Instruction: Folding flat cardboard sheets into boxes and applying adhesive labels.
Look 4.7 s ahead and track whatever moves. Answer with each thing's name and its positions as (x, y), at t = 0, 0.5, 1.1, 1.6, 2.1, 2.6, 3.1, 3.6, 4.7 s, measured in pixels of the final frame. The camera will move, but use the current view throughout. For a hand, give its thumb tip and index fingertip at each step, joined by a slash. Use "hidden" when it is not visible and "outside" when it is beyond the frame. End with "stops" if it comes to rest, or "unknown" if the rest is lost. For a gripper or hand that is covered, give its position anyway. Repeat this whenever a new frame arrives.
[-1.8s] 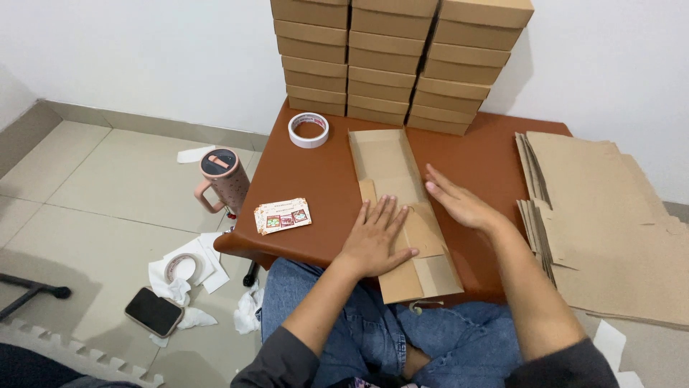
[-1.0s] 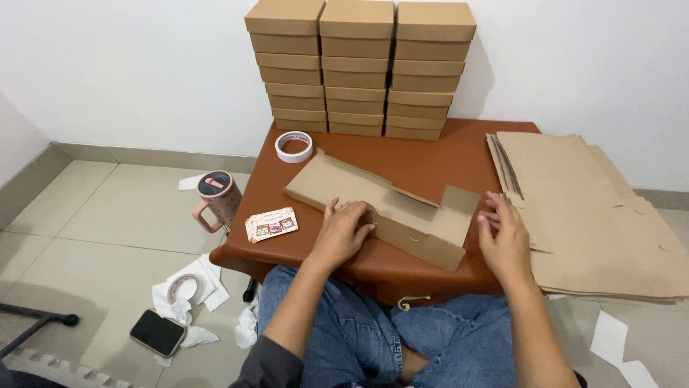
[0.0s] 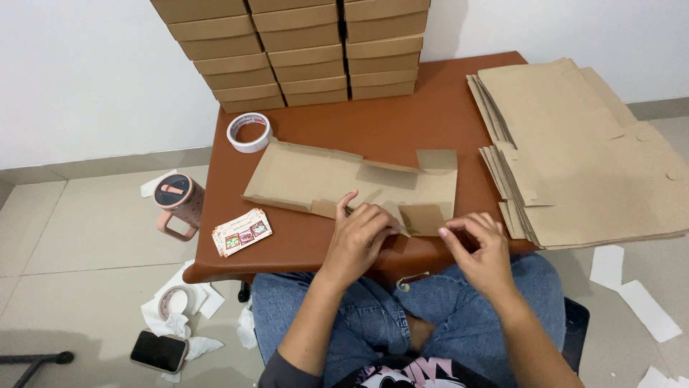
brown cardboard box with hinged lid: (355, 191) (351, 184) (349, 185) (349, 185) (347, 184) (345, 185) (350, 188) (399, 184) (396, 184)
left hand: (396, 227)/(396, 229) (407, 230)/(401, 241) (406, 230)/(400, 244) (404, 229)/(398, 242) (403, 225)/(398, 236) (401, 228)/(401, 227) (402, 235)/(401, 239) (330, 213)/(345, 204) (343, 246)/(346, 247)
right hand: (441, 233)/(444, 231) (417, 226)/(417, 226) (420, 224)/(421, 230) (423, 221)/(424, 228) (421, 220)/(424, 228) (419, 220)/(420, 224) (459, 192)/(442, 195) (417, 255)/(416, 252) (414, 240)/(407, 241)

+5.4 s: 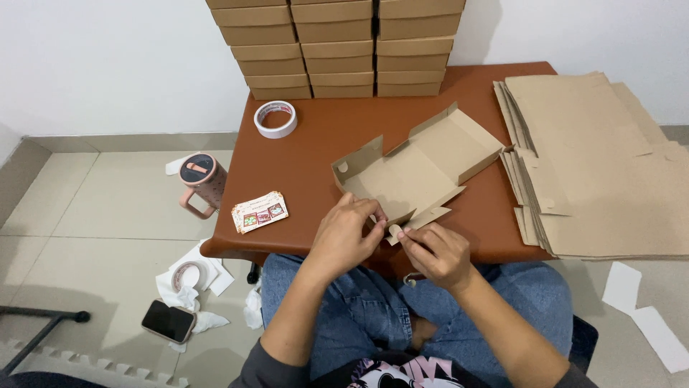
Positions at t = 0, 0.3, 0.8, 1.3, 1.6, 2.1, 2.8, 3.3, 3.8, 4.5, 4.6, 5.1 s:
brown cardboard box with hinged lid: (416, 176) (417, 173) (415, 173) (416, 172) (416, 173) (415, 172) (413, 169) (412, 165) (410, 170) (400, 173) (401, 172) (390, 179)
left hand: (380, 225)/(378, 226) (383, 225)/(383, 224) (383, 221)/(383, 221) (385, 223)/(385, 222) (385, 222)/(385, 221) (392, 244)/(394, 225) (394, 236)/(377, 230) (380, 219)/(375, 222) (362, 211)/(357, 199) (381, 210)/(381, 222) (381, 211)/(382, 222) (379, 216)/(375, 232)
right hand: (404, 236)/(406, 240) (404, 236)/(407, 241) (400, 232)/(403, 235) (402, 230)/(409, 237) (399, 230)/(405, 237) (398, 230)/(401, 234) (395, 217)/(396, 223) (411, 181)/(406, 189) (439, 197)/(438, 196) (399, 206)/(399, 208) (393, 208)/(395, 211) (385, 207)/(397, 211)

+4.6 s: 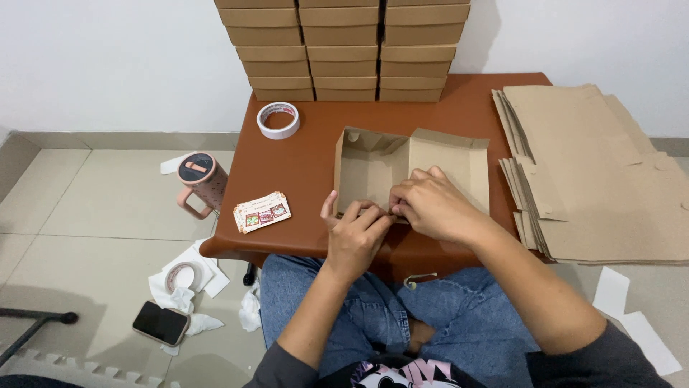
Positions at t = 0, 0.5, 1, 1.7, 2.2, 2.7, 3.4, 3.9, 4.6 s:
brown cardboard box with hinged lid: (408, 175) (397, 181) (396, 182) (393, 182) (393, 182) (396, 180) (402, 183) (395, 186) (410, 183)
left hand: (388, 212)/(388, 223) (385, 217)/(380, 233) (390, 222)/(386, 233) (384, 220)/(391, 227) (388, 219)/(387, 229) (389, 220)/(391, 220) (384, 219)/(384, 214) (383, 216)/(397, 212) (401, 215)/(404, 194)
right hand: (398, 210)/(401, 213) (390, 209)/(402, 213) (390, 210)/(402, 213) (390, 211)/(402, 214) (391, 206)/(396, 213) (396, 213)/(401, 216) (404, 209)/(390, 217) (433, 195)/(422, 196) (445, 242)/(441, 234)

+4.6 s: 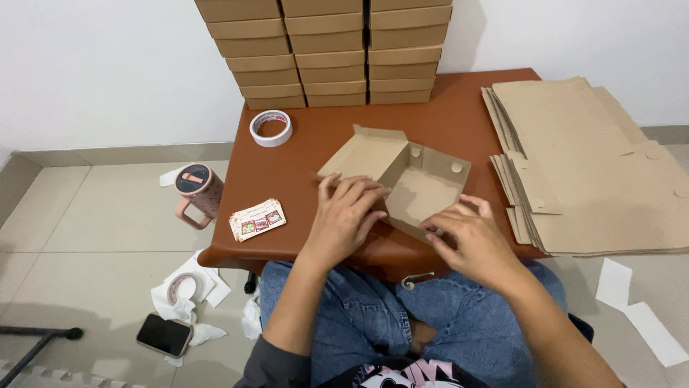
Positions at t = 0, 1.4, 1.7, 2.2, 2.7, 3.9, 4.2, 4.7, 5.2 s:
brown cardboard box with hinged lid: (393, 181) (401, 184) (403, 184) (398, 182) (398, 184) (410, 186) stops
left hand: (386, 213)/(387, 193) (411, 209)/(407, 208) (410, 211)/(408, 208) (408, 229)/(402, 209) (409, 220)/(401, 211) (362, 247)/(367, 244) (356, 242)/(357, 238) (361, 233)/(362, 233) (364, 231)/(364, 232)
right hand: (432, 238)/(428, 230) (415, 219)/(417, 230) (417, 215)/(420, 225) (425, 199)/(415, 197) (414, 208)/(402, 207) (392, 239)/(388, 232) (392, 236)/(391, 242) (379, 242)/(379, 247) (380, 244)/(378, 246)

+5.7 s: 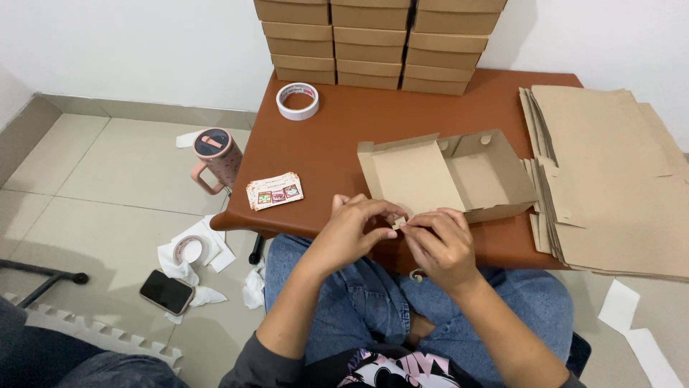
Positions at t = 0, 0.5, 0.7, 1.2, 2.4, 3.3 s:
brown cardboard box with hinged lid: (446, 179) (440, 173) (440, 173) (452, 181) (445, 185) (463, 183)
left hand: (397, 237)/(399, 216) (398, 230)/(395, 217) (401, 234)/(393, 222) (405, 237)/(400, 230) (411, 264)/(407, 217) (468, 234)/(471, 232)
right hand: (407, 222)/(408, 232) (410, 208)/(402, 206) (405, 217)/(398, 216) (412, 205)/(402, 209) (452, 244)/(452, 250) (490, 258)/(494, 249)

